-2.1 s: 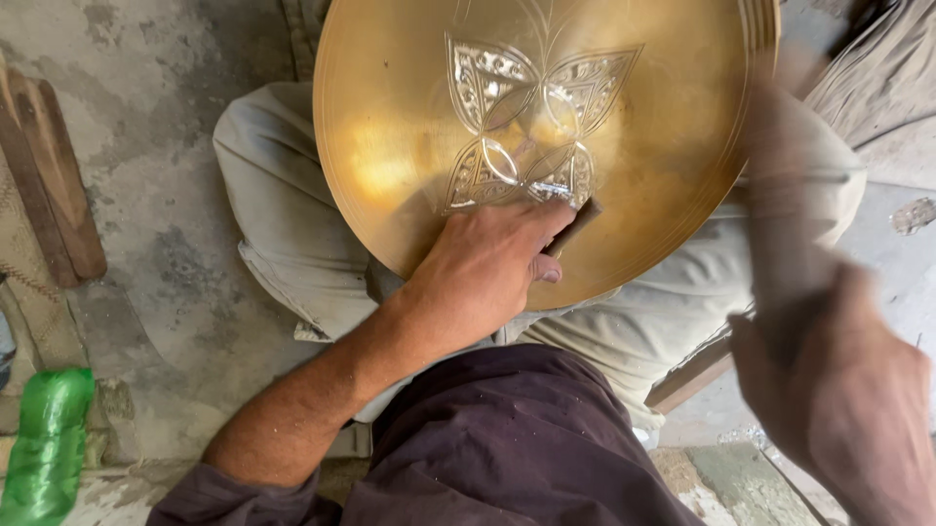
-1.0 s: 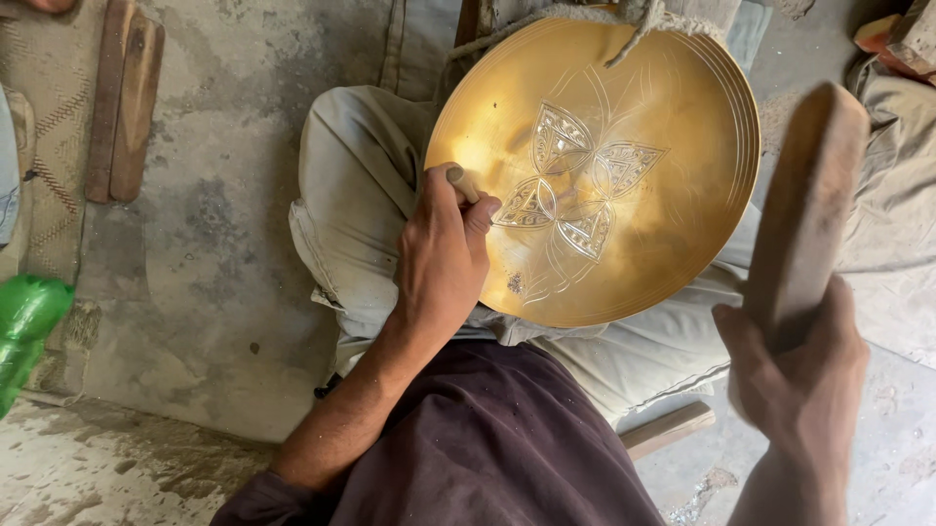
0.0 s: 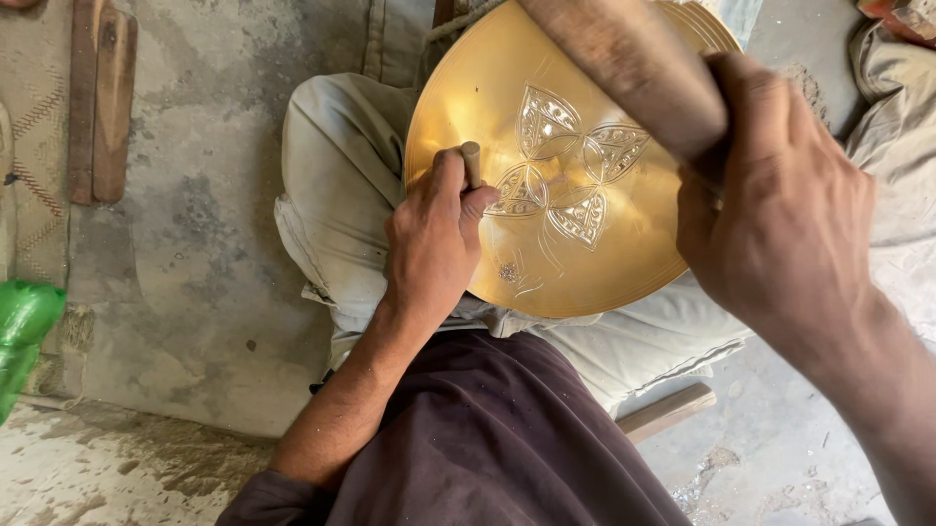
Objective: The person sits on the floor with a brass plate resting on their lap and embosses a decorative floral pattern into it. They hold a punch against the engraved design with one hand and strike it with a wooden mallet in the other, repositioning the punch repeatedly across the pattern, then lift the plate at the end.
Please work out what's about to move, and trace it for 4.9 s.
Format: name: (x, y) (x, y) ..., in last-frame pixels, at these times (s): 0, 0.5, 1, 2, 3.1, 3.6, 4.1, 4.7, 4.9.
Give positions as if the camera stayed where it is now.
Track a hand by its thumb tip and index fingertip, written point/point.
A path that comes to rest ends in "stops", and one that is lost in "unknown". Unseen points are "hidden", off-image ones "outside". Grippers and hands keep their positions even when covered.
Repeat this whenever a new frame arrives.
small metal punch: (472, 165) (473, 169) (487, 176) (484, 188) (473, 215) (467, 223) (506, 205) (492, 211) (490, 218)
flat wooden mallet: (651, 80) (665, 97) (678, 115) (669, 125) (612, 178) (614, 192) (643, 198) (628, 173) (633, 187)
left hand: (498, 188)/(468, 173) (500, 195)/(469, 176) (508, 202)/(482, 177) (501, 212)/(478, 190) (501, 225)/(470, 223) (500, 227)/(465, 229) (517, 234)/(501, 203) (510, 231)/(487, 207) (512, 240)/(484, 223)
right hand: (724, 151)/(710, 87) (718, 161)/(705, 71) (727, 179)/(729, 102) (718, 187)/(702, 121) (702, 186)/(677, 158) (679, 168)/(659, 146) (736, 204)/(730, 155) (716, 180)/(707, 129) (703, 193)/(688, 153)

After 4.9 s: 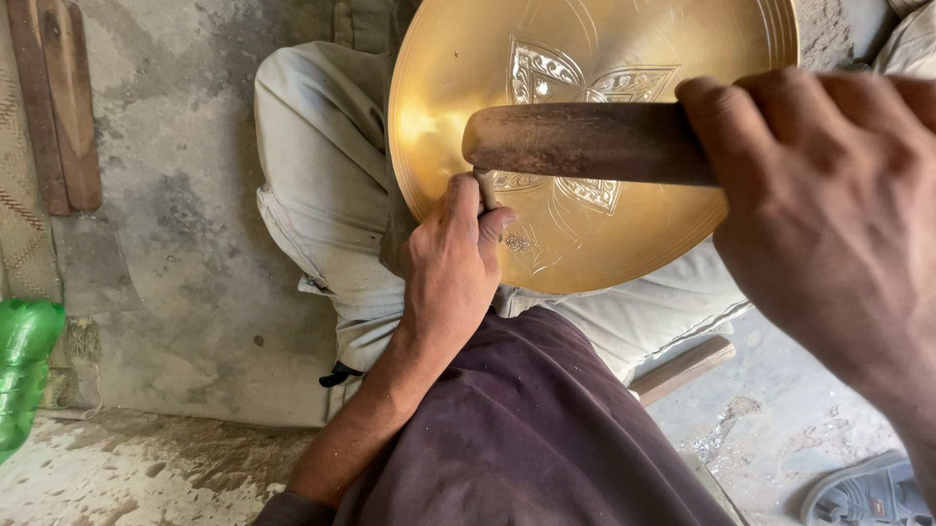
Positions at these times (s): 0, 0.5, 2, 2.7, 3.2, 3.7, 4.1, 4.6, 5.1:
small metal punch: (487, 191) (478, 204) (505, 200) (490, 214) (498, 215) (509, 219) (515, 226) (531, 225) (271, 205)
flat wooden mallet: (643, 143) (625, 147) (649, 93) (609, 80) (616, 81) (622, 113) (652, 155) (675, 169) (773, 310)
left hand: (513, 213)/(481, 198) (510, 217)/(478, 217) (535, 225)/(497, 215) (528, 232)/(489, 232) (532, 235)/(495, 236) (542, 240)/(501, 236) (549, 244)/(508, 239) (556, 249)/(522, 237) (305, 203)/(304, 199)
right hand: (724, 143)/(705, 98) (723, 134)/(689, 92) (757, 153)/(735, 75) (723, 120)/(697, 70) (728, 106)/(703, 69) (721, 111)/(686, 60) (739, 116)/(699, 89) (773, 139)/(737, 114) (728, 322)/(762, 312)

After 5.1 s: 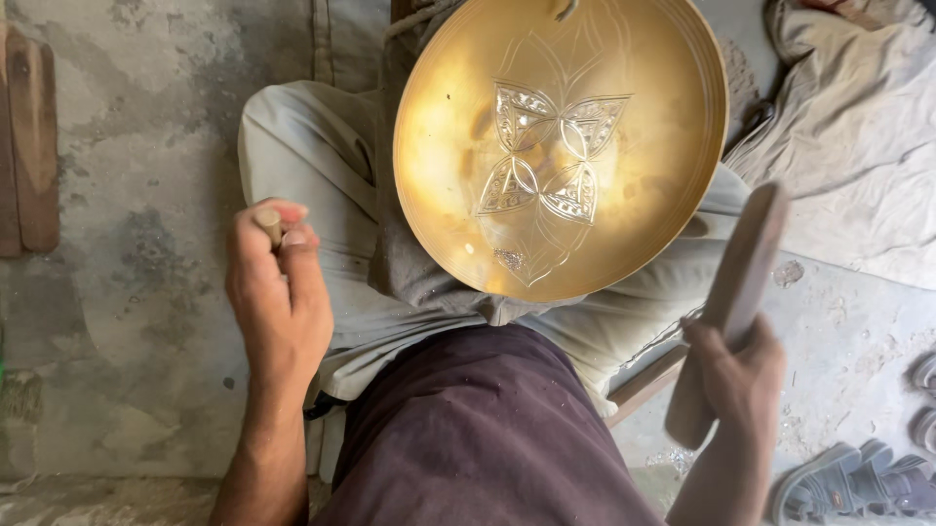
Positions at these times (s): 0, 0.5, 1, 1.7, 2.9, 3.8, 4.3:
engraved brass plate: (560, 139) (597, 158) (763, 236) (634, 148) (560, 136) (597, 144) (599, 128)
small metal punch: (271, 226) (442, 141) (648, 303) (426, 232) (357, 198) (381, 200) (347, 50)
flat wooden mallet: (728, 310) (689, 334) (702, 359) (695, 353) (776, 446) hidden hidden
left hand: (305, 224)/(302, 221) (488, 120)/(466, 149) (668, 286)/(642, 257) (458, 190)/(441, 192) (388, 164)/(391, 172) (405, 165)/(402, 167) (386, 41)/(370, 8)
right hand: (693, 323)/(719, 313) (651, 336)/(689, 321) (665, 356)/(686, 352) (660, 353)/(689, 347) (782, 460)/(791, 393) (629, 296)/(625, 286) (714, 300)/(707, 290)

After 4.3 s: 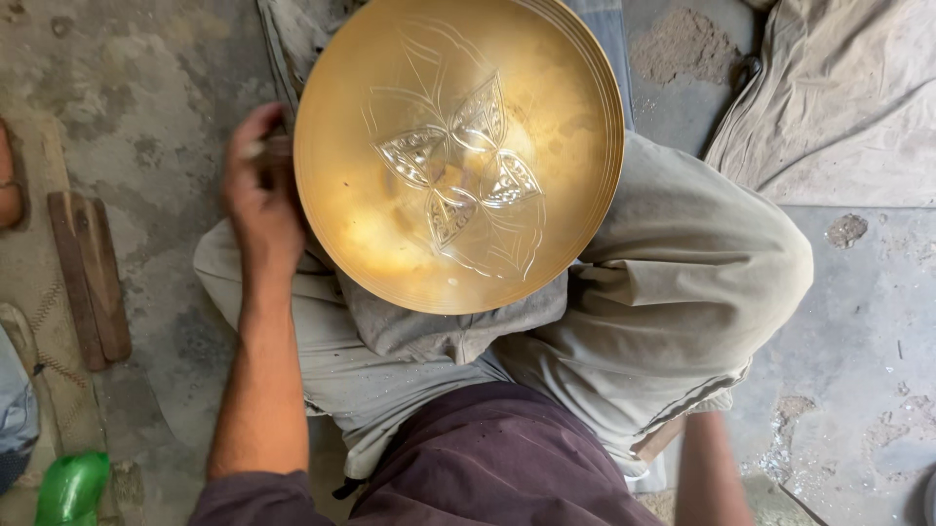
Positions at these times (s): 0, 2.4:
left hand: (295, 132)/(282, 109) outside
right hand: (729, 284)/(721, 274) (613, 204)/(627, 172)

